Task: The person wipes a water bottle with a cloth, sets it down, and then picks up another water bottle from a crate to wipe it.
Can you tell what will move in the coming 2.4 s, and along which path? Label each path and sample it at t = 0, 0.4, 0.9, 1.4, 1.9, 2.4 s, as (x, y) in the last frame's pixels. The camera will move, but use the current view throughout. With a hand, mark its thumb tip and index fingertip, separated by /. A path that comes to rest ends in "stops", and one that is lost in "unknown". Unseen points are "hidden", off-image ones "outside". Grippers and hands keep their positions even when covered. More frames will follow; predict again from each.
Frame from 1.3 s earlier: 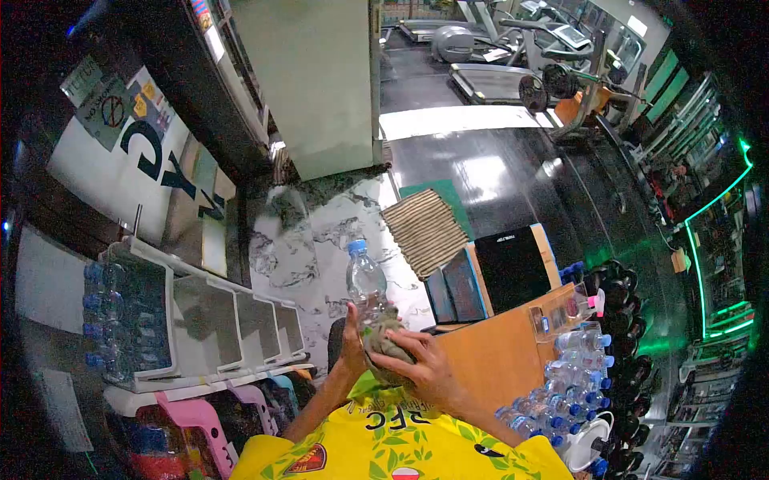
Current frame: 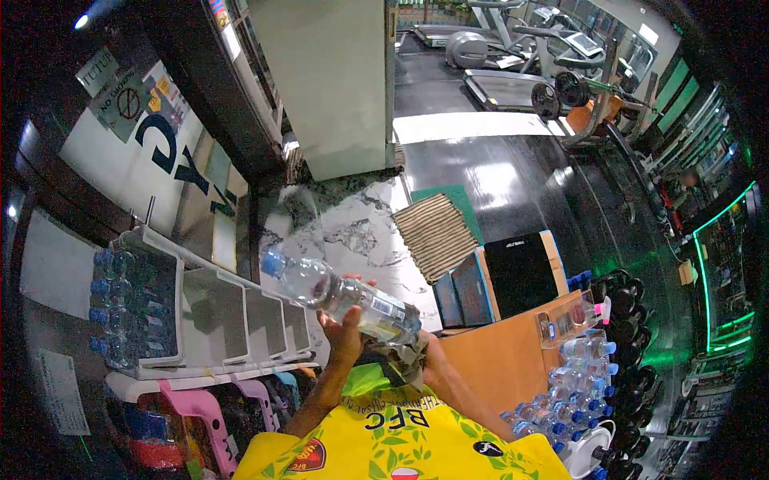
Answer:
clear water bottle with blue cap: (345, 299) (357, 323) (343, 303) (352, 315) (336, 313) (349, 319)
grey-brown cloth: (407, 348) (407, 352) (395, 340) (411, 329) (410, 345) (405, 348)
left hand: (353, 306)/(347, 280) (388, 328)/(356, 295) (364, 320)/(348, 303) (368, 325)/(335, 308) (351, 310)/(320, 298) (364, 320)/(341, 302)
right hand: (407, 326)/(392, 323) (409, 332)/(394, 332) (406, 359)/(388, 337) (418, 322)/(406, 318) (423, 343)/(415, 335) (411, 334)/(395, 336)

